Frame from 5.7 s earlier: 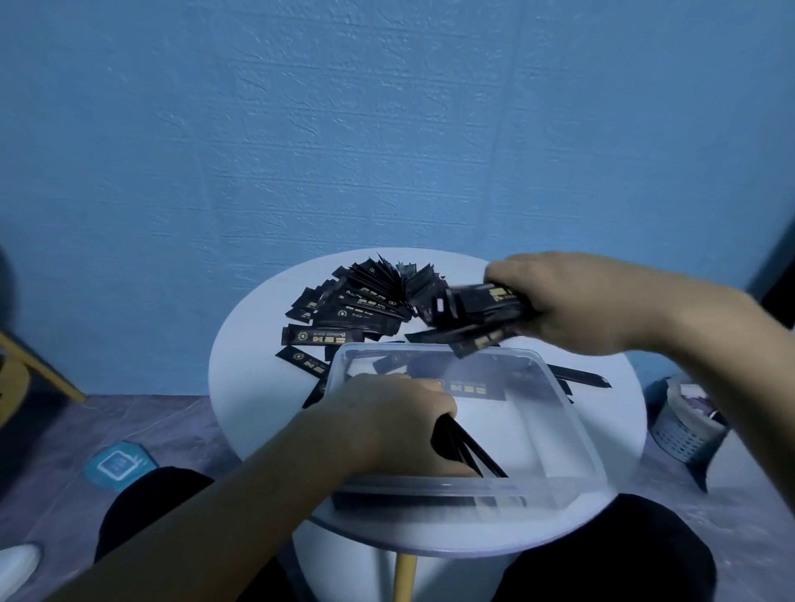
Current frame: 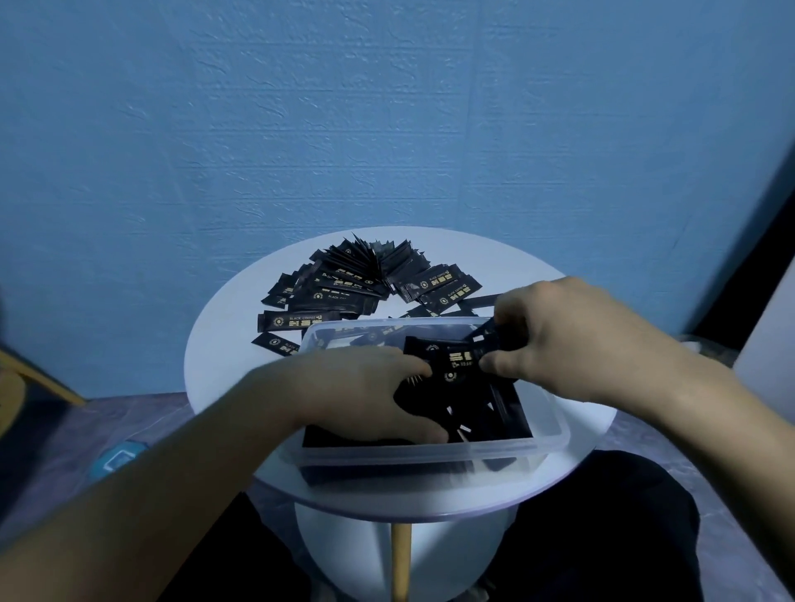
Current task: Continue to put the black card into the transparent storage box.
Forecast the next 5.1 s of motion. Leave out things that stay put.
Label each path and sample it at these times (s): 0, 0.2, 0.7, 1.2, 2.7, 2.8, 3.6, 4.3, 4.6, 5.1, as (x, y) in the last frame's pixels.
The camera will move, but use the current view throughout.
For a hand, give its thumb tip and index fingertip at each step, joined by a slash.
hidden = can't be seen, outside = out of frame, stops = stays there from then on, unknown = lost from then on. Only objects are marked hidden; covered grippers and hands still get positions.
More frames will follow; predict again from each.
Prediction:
handful of black card packets: (470, 367) (472, 368) (466, 368) (468, 366) (474, 353) (474, 351) (470, 352) (460, 336) stops
row of black card packets: (379, 425) (377, 417) (377, 417) (377, 417) (387, 443) (386, 441) (382, 434) (395, 443) (405, 440) (413, 440)
black card packet with gold print: hidden (440, 343) (432, 353) (381, 353) hidden hidden hidden hidden hidden hidden
left hand: (440, 416)/(434, 371) (437, 405)/(423, 378) (402, 338)/(420, 336) (329, 318)/(337, 318) (448, 404)/(475, 403) (448, 402)/(478, 404) (444, 410)/(450, 418) (437, 411)/(453, 430) (439, 409)/(454, 422) (445, 411)/(460, 416)
right hand: (477, 360)/(510, 343) (480, 366)/(503, 338) (465, 371)/(476, 330) (472, 362)/(479, 334) (488, 381)/(529, 372) (498, 379)/(528, 367) (485, 422)/(480, 406) (465, 434)/(429, 411) (469, 417)/(462, 405) (485, 389)/(476, 388)

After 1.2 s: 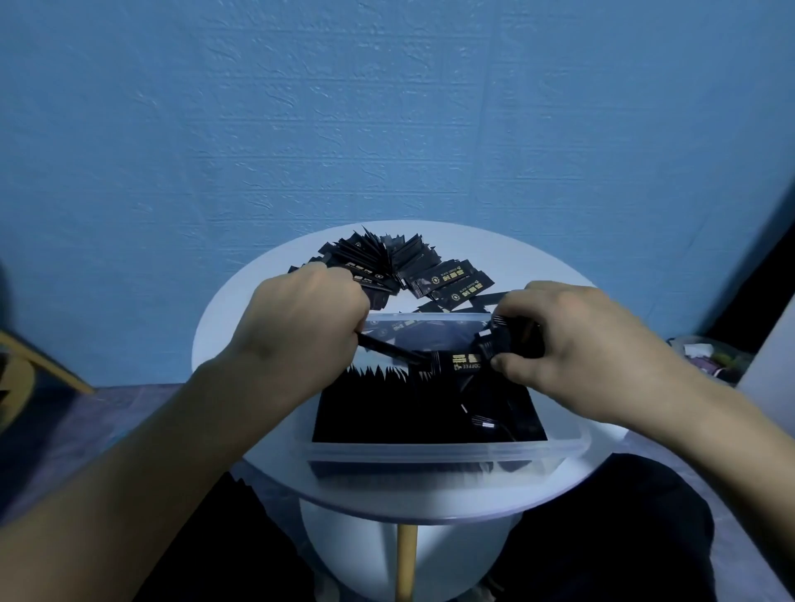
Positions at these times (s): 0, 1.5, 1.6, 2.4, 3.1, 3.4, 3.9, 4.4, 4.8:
handful of black card packets: (484, 365) (491, 352) (492, 350) (488, 351) (477, 334) (477, 334) (477, 334) (475, 339) (501, 350)
row of black card packets: (388, 410) (397, 442) (397, 440) (393, 433) (406, 442) (416, 439) (424, 439) stops
left hand: (340, 312)/(348, 312) (461, 403)/(489, 403) (461, 402)/(492, 404) (457, 410)/(463, 418) (450, 411)/(466, 430) (452, 408)/(467, 422) (459, 411)/(473, 416) stops
right hand: (489, 361)/(495, 332) (506, 382)/(549, 373) (516, 379)/(548, 368) (501, 424)/(496, 407) (479, 435)/(442, 411) (483, 417)/(475, 405) (501, 389)/(491, 388) (489, 354)/(462, 318) (511, 351)/(522, 343)

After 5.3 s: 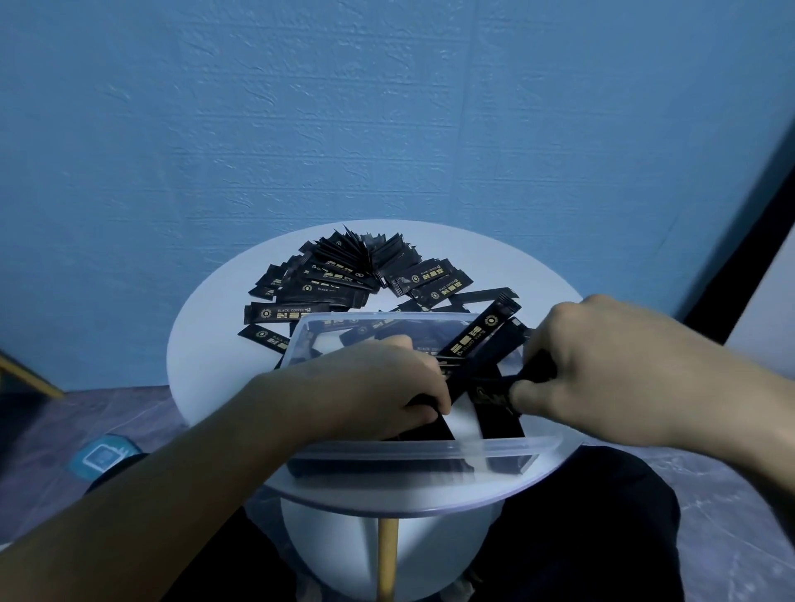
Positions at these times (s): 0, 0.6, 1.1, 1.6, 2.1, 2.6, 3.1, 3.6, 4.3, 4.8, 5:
handful of black card packets: (499, 387) (483, 387) (466, 393) (455, 409) (469, 412) hidden hidden hidden hidden hidden hidden
left hand: (434, 409)/(447, 413) (437, 409)/(450, 411) (439, 411)/(453, 414) (433, 413)/(439, 392) (437, 411)/(459, 391) (438, 417)/(458, 398) (436, 418)/(457, 413) (433, 412)/(465, 415) (435, 412)/(466, 414) (432, 412)/(465, 387) (433, 415)/(468, 404)
right hand: (499, 383)/(554, 378) (463, 389)/(512, 383) (467, 380)/(486, 367) (457, 389)/(466, 393) (498, 401)/(476, 401) (480, 429)/(449, 427) (488, 423)/(473, 439) (490, 393)/(495, 388) (513, 404)/(468, 392) (505, 397)/(443, 413) (501, 396)/(446, 410)

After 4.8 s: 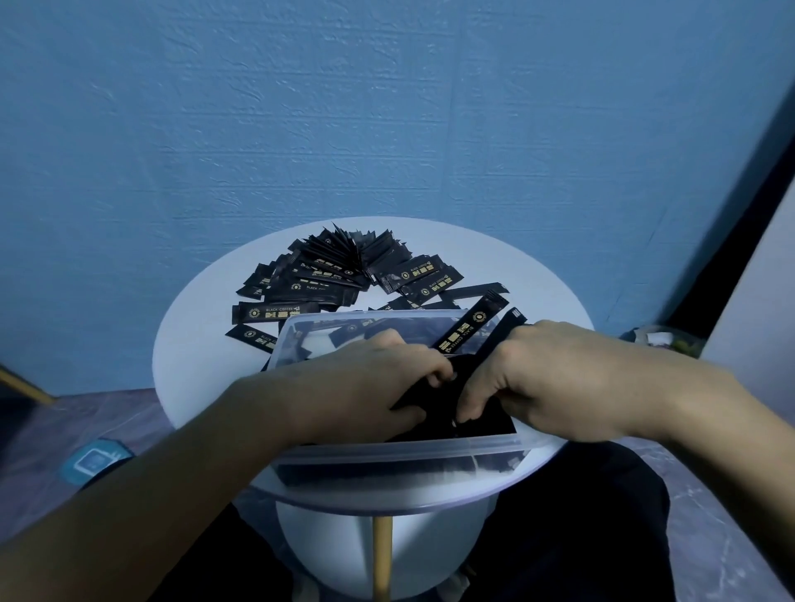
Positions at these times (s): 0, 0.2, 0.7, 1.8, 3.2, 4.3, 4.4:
row of black card packets: (405, 433) (406, 433) (417, 432) (419, 433) (387, 437) (373, 437) (373, 437)
black card packet: (499, 334) (499, 334) (501, 339) (484, 391) hidden hidden hidden
left hand: (421, 409)/(454, 383) (422, 411)/(457, 400) (420, 408)/(458, 406) (415, 407)/(460, 413) (463, 394)/(476, 391) (439, 403)/(455, 411) (437, 403)/(451, 412)
right hand: (493, 392)/(431, 410) (489, 391)/(435, 407) (483, 329)/(529, 316) (514, 418)/(470, 415) (496, 391)/(476, 408) (495, 407)/(451, 413) unknown

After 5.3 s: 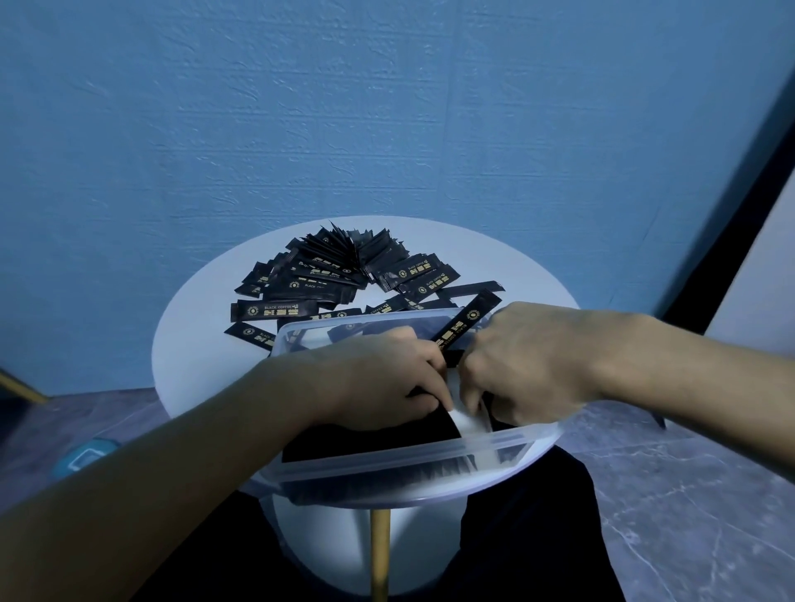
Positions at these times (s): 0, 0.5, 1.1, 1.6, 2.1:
row of black card packets: (370, 438) (374, 438) (424, 425) stops
black card packet with gold print: (465, 321) (465, 321) (458, 324) (459, 307) (481, 363)
left hand: (438, 401)/(454, 407) (438, 400)/(460, 405) (450, 424)/(461, 411) (447, 429)/(470, 405) (449, 431)/(465, 412)
right hand: (493, 408)/(466, 420) (485, 395)/(455, 412) (465, 307)/(458, 270) (497, 291)/(502, 291) (512, 356)/(526, 359)

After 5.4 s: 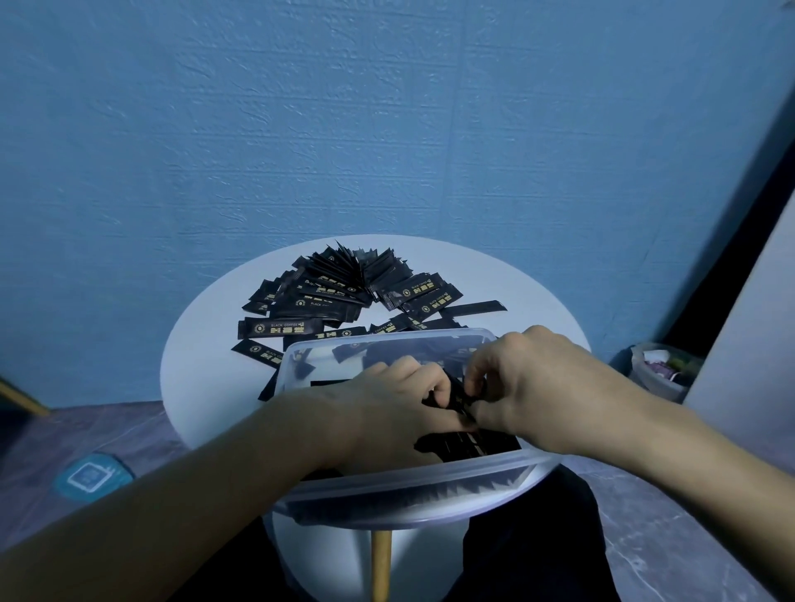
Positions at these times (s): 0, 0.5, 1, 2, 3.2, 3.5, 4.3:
row of black card packets: hidden (428, 444) (430, 437) (415, 431) stops
black card packet with gold print: hidden hidden hidden hidden (457, 344) (511, 348) hidden
right hand: (465, 407)/(466, 389) (484, 433)/(477, 414) (507, 394)/(476, 398) (490, 394)/(449, 369) (462, 334)/(467, 338) (509, 311)/(495, 299) (458, 408)/(462, 368)

